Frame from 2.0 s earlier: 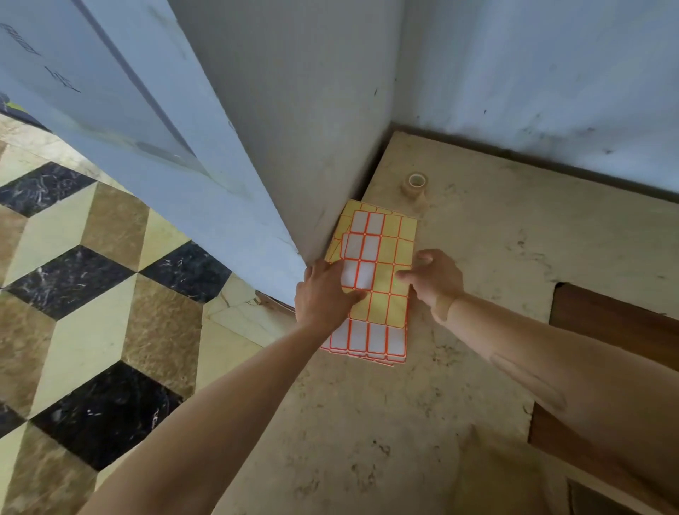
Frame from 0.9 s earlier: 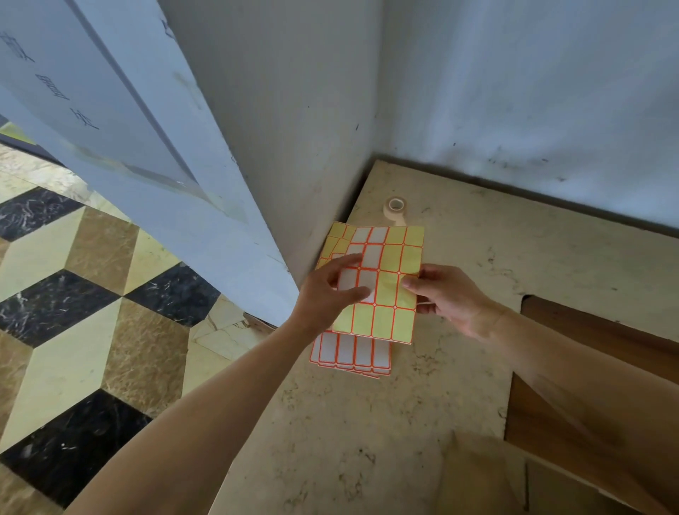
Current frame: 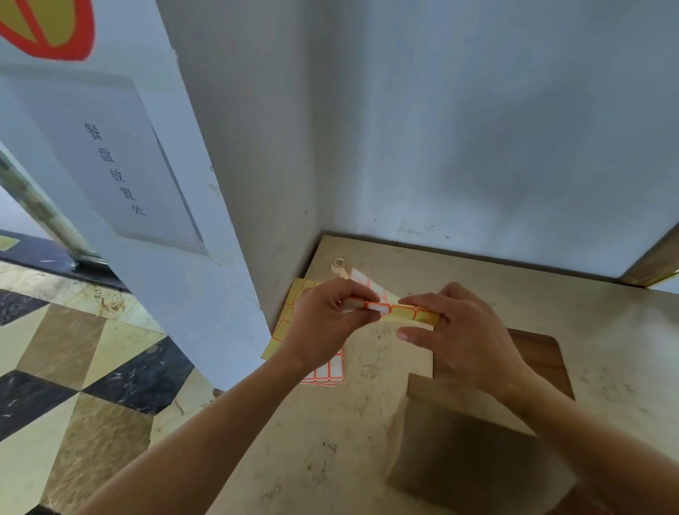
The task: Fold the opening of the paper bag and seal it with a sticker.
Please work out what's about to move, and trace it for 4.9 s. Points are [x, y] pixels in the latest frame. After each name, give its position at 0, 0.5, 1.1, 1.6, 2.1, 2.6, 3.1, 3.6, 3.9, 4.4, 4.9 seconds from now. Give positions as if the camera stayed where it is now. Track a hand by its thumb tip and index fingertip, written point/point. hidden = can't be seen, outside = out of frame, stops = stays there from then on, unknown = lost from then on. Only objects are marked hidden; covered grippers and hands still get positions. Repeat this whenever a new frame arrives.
yellow label sheet with red grid: [393, 309] [392, 341] [392, 357] [393, 356] [390, 357] [380, 353] [359, 334] [337, 328] [317, 333] [322, 338] [339, 334]
small white sticker: [378, 308] [385, 324] [375, 334] [375, 331] [373, 335] [364, 327] [341, 322] [314, 329] [297, 329] [302, 331] [369, 320]
left hand: [377, 311]/[376, 299] [390, 328]/[388, 317] [379, 317]/[381, 307] [379, 315]/[376, 306] [373, 317]/[371, 311] [360, 329]/[359, 322] [331, 327]/[330, 324] [300, 322]/[299, 320] [287, 319]/[285, 319] [295, 320]/[293, 323] [359, 310]/[360, 308]
right hand: [399, 331]/[402, 301] [400, 335]/[393, 321] [385, 329]/[377, 319] [388, 324]/[378, 320] [388, 326]/[378, 323] [385, 317]/[378, 317] [370, 306]/[365, 308] [343, 303]/[339, 304] [322, 313]/[317, 309] [329, 320]/[326, 316] [412, 334]/[425, 358]

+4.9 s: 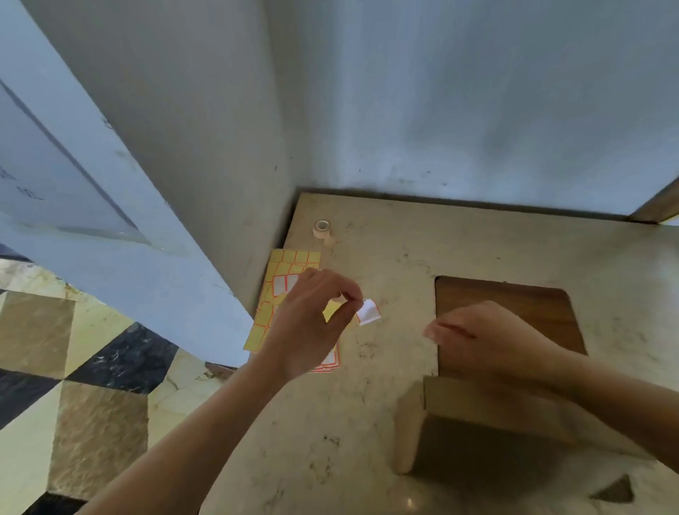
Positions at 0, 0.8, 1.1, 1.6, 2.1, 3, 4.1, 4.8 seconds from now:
small white sticker: [367, 312] [509, 413] [524, 437] [521, 447] [521, 447] [510, 460] [516, 441] hidden
brown paper bag: [509, 435] [506, 460] [517, 467] [506, 466] [510, 467] [498, 468] [510, 468] [518, 479]
left hand: [354, 302]/[355, 302] [511, 399]/[516, 395] [525, 425]/[529, 418] [526, 433]/[528, 424] [519, 430]/[523, 423] [516, 444]/[493, 420] [482, 455]/[479, 430] [424, 413]/[438, 415]
right hand: [424, 328]/[437, 346] [532, 485]/[524, 465] [546, 486]/[539, 471] [534, 496]/[527, 452] [546, 488]/[529, 471] [552, 498]/[512, 473] [553, 483]/[548, 465] [622, 473]/[622, 459]

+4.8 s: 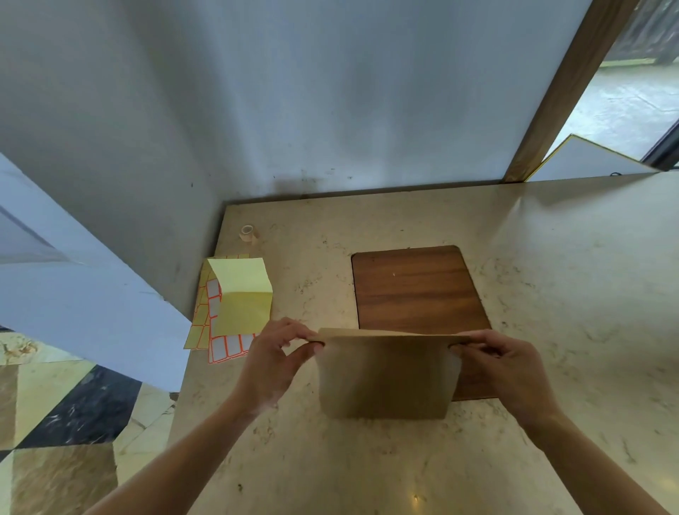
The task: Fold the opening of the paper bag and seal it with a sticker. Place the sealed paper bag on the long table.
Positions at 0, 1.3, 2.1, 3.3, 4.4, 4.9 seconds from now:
brown paper bag: [388, 374] [312, 378] hidden hidden hidden hidden
left hand: [320, 346]/[323, 340] [160, 364]/[161, 368] unknown
right hand: [457, 350]/[454, 338] [372, 285]/[369, 277] unknown

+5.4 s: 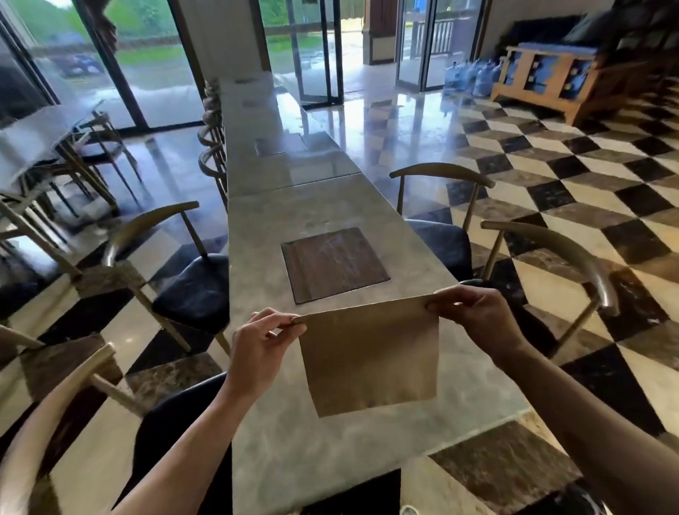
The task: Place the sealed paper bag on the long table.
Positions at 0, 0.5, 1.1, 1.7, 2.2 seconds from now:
brown paper bag: [371, 354] [370, 293] [356, 297] [355, 302] [354, 296]
left hand: [303, 328]/[301, 319] [314, 285]/[311, 279] [307, 294]/[306, 286] [310, 299]/[310, 291] [310, 286]/[309, 280]
right hand: [432, 307]/[428, 300] [406, 257]/[404, 249] [390, 269]/[389, 264] [389, 274]/[388, 269] [387, 262]/[385, 254]

